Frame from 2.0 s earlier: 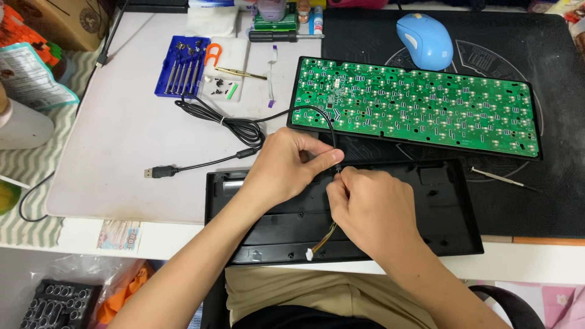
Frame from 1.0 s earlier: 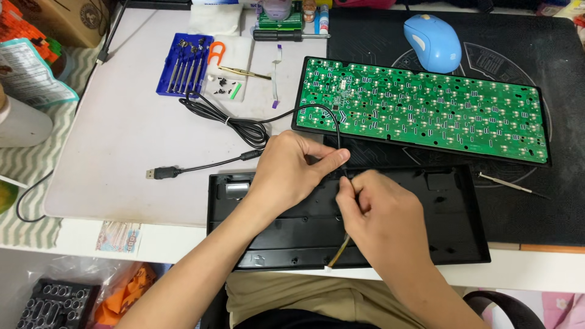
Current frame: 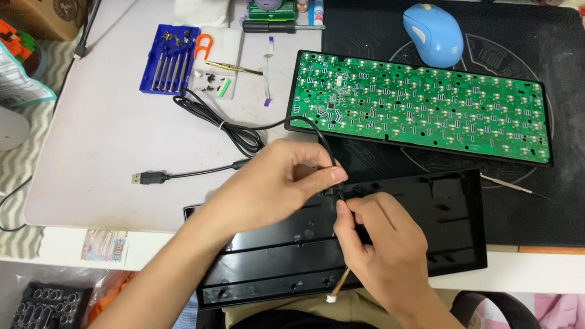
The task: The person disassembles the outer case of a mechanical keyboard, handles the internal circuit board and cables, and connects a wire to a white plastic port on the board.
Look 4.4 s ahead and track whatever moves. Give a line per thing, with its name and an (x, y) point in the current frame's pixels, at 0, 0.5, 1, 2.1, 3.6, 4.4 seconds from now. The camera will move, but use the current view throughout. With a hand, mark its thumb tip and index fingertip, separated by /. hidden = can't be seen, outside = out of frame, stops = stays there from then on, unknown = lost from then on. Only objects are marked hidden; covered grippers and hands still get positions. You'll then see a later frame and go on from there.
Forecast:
black USB cable with white connector: (247, 137) (243, 133) (242, 134) (252, 136) (257, 147) (260, 150)
left hand: (345, 175)/(334, 192) (334, 172)/(331, 187) (330, 176)/(340, 182) (346, 179)/(323, 204) (345, 218)/(337, 225) (330, 200)/(328, 206)
right hand: (344, 205)/(346, 215) (340, 202)/(347, 215) (351, 199)/(349, 212) (346, 203)/(349, 224) (356, 215)/(359, 234) (334, 219)/(350, 219)

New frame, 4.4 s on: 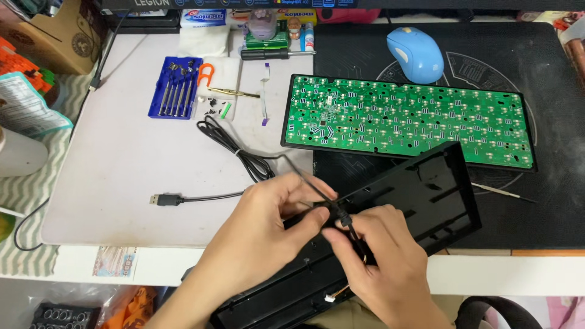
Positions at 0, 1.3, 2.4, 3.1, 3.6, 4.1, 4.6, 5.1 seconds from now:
black keyboard bottom case: (336, 245) (345, 246) (348, 245) (347, 247) (338, 246) (333, 243) (335, 234) (328, 220)
black USB cable with white connector: (257, 166) (250, 152) (250, 152) (251, 152) (248, 142) (242, 142) (237, 130) (237, 130)
left hand: (324, 211)/(322, 217) (336, 222)/(342, 210) (340, 219)/(349, 210) (343, 211)/(348, 207) (327, 203)/(333, 181) (332, 196)/(335, 188) (290, 190)/(294, 194) (209, 216)/(212, 206)
right hand: (330, 229)/(345, 229) (347, 214)/(340, 220) (349, 214)/(339, 226) (345, 217)/(345, 245) (372, 217)/(370, 214) (384, 224)/(378, 208) (395, 221)/(387, 209) (358, 273)/(352, 186)

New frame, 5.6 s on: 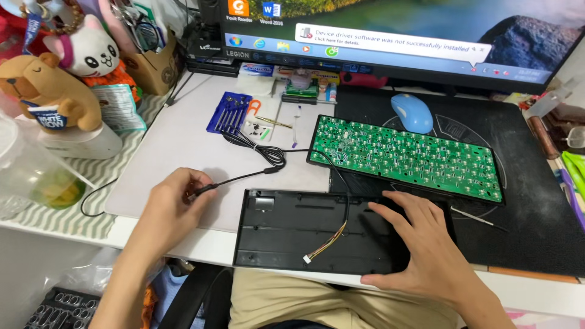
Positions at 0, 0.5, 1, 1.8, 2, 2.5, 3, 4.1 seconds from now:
black keyboard bottom case: (346, 232) (341, 232) (341, 234) (341, 235) (338, 236) (341, 239) (353, 249) (353, 249)
black USB cable with white connector: (270, 154) (265, 158) (259, 160) (261, 168) (261, 168) (263, 169) (269, 170) (269, 170)
green keyboard circuit board: (406, 159) (406, 159) (406, 159) (406, 159) (406, 159) (406, 159) (406, 159) (421, 162)
left hand: (213, 193)/(209, 185) (225, 176)/(246, 159) (248, 169)/(256, 150) (337, 216)/(342, 195) (341, 216)/(343, 196) (339, 223)/(348, 196) (271, 199)/(252, 204) (281, 200)/(282, 185)
right hand: (361, 281)/(371, 206) (359, 285)/(363, 211) (356, 285)/(366, 214) (354, 291)/(359, 212) (354, 279)/(362, 209) (397, 233)/(403, 209) (427, 206)/(429, 147) (425, 207)/(419, 140)

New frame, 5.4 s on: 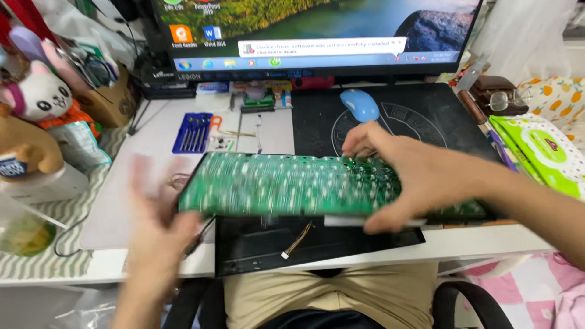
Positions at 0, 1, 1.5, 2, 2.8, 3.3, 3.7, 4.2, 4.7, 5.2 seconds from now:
black USB cable with white connector: (181, 183) (181, 183) (244, 164) (259, 140) (267, 125) (263, 121) (257, 121) (252, 123) stops
green keyboard circuit board: (329, 186) (324, 299) (325, 291) (340, 227) (345, 195) (350, 160) (340, 147) (323, 143) stops
left hand: (200, 218)/(143, 157) (208, 296)/(238, 274) (212, 309)/(233, 275) (270, 302)/(258, 204) (280, 240)/(274, 200) (288, 217)/(285, 153) (297, 210)/(290, 115) (298, 210)/(289, 121) stops
right hand: (369, 231)/(347, 154) (326, 233)/(314, 219) (315, 210)/(320, 203) (329, 167)/(332, 168) (313, 168)/(310, 173) (325, 150)/(317, 152) (302, 160)/(298, 157) (296, 164)/(292, 161) (292, 159)/(289, 157) (310, 161)/(295, 139)

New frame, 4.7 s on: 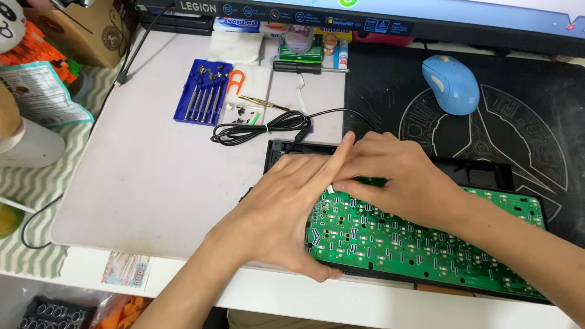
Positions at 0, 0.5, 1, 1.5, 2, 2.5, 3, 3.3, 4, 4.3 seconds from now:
green keyboard circuit board: (426, 233) (428, 232) (428, 232) (426, 232) (422, 247) (442, 236) (448, 236) (450, 237) stops
left hand: (335, 279)/(350, 135) (336, 283)/(350, 135) (337, 281)/(346, 135) (336, 282)/(349, 136) (319, 291)/(340, 136) (351, 294)/(349, 136) (357, 288)/(354, 132) stops
right hand: (338, 186)/(334, 181) (368, 200)/(349, 159) (338, 200)/(328, 190) (343, 199)/(334, 186) (384, 149)/(376, 145) (357, 189)/(343, 183) (352, 201)/(345, 207) (343, 202)/(338, 205) (342, 200)/(348, 204) (341, 202)/(347, 199)

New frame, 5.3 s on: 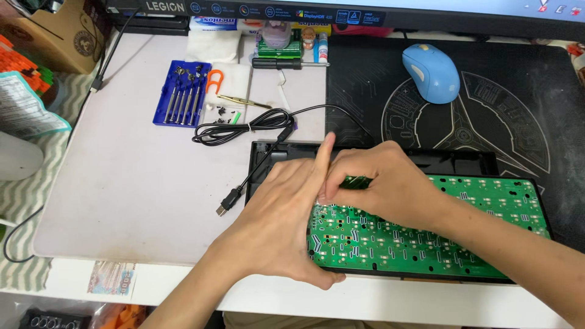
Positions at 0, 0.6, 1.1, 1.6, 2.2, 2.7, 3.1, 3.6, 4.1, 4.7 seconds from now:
green keyboard circuit board: (428, 225) (411, 222) (401, 218) (399, 218) (399, 219) (400, 223) (395, 225) (395, 224) (392, 224) (386, 224)
left hand: (339, 281)/(331, 136) (317, 284)/(303, 159) (311, 275)/(307, 166) (313, 275)/(304, 153) (313, 277)/(300, 153) (312, 279)/(300, 154) (311, 280)/(297, 154) (310, 278)/(296, 153) (311, 280)/(294, 151) (309, 280)/(288, 149)
right hand: (319, 198)/(326, 200) (322, 196)/(320, 194) (322, 198)/(326, 194) (335, 200)/(337, 206) (319, 198)/(321, 204) (320, 203)/(320, 205) (318, 203)/(315, 204) (313, 202)/(310, 202) (311, 202)/(315, 208) (313, 202)/(310, 202)

